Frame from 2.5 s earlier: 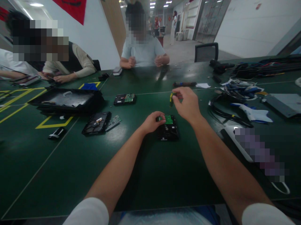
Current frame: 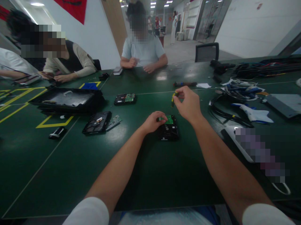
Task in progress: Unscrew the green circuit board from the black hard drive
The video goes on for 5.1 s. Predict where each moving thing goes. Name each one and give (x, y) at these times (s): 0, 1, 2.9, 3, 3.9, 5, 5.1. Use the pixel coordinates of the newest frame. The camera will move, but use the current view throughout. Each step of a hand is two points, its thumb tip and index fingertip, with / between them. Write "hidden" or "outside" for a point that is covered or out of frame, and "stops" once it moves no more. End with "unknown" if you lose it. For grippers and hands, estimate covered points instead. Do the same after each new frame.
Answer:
black hard drive with green circuit board: (168, 128) (168, 128) (168, 128) (168, 128) (166, 126) (156, 124) (157, 124)
yellow and black screwdriver: (172, 104) (172, 104) (194, 85) (191, 84) (190, 141) (184, 115) (185, 115)
left hand: (165, 120)/(167, 120) (165, 121)/(167, 120) (164, 117)/(166, 115) (163, 115)/(165, 113) (153, 113)/(151, 112) (145, 137)/(138, 113) (145, 137)/(138, 113)
right hand: (176, 97)/(175, 92) (174, 96)/(173, 93) (189, 85)/(187, 75) (189, 87)/(186, 82) (178, 125)/(180, 124) (182, 115)/(181, 113) (182, 115)/(181, 113)

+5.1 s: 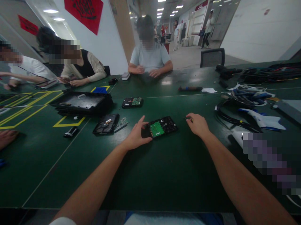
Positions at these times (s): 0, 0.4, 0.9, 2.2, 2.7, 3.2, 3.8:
black hard drive with green circuit board: (162, 127) (167, 128) (173, 126) stops
left hand: (150, 139)/(145, 115) (161, 140)/(154, 117) (174, 138)/(164, 120) (172, 137)/(171, 123) (173, 138)/(171, 123) (174, 135)/(172, 123) (174, 135)/(172, 123)
right hand: (187, 119)/(186, 117) (187, 118)/(186, 117) (186, 118)/(186, 117) (187, 119)/(186, 120) (187, 120)/(187, 121) (185, 118)/(185, 119) (175, 123)/(175, 124)

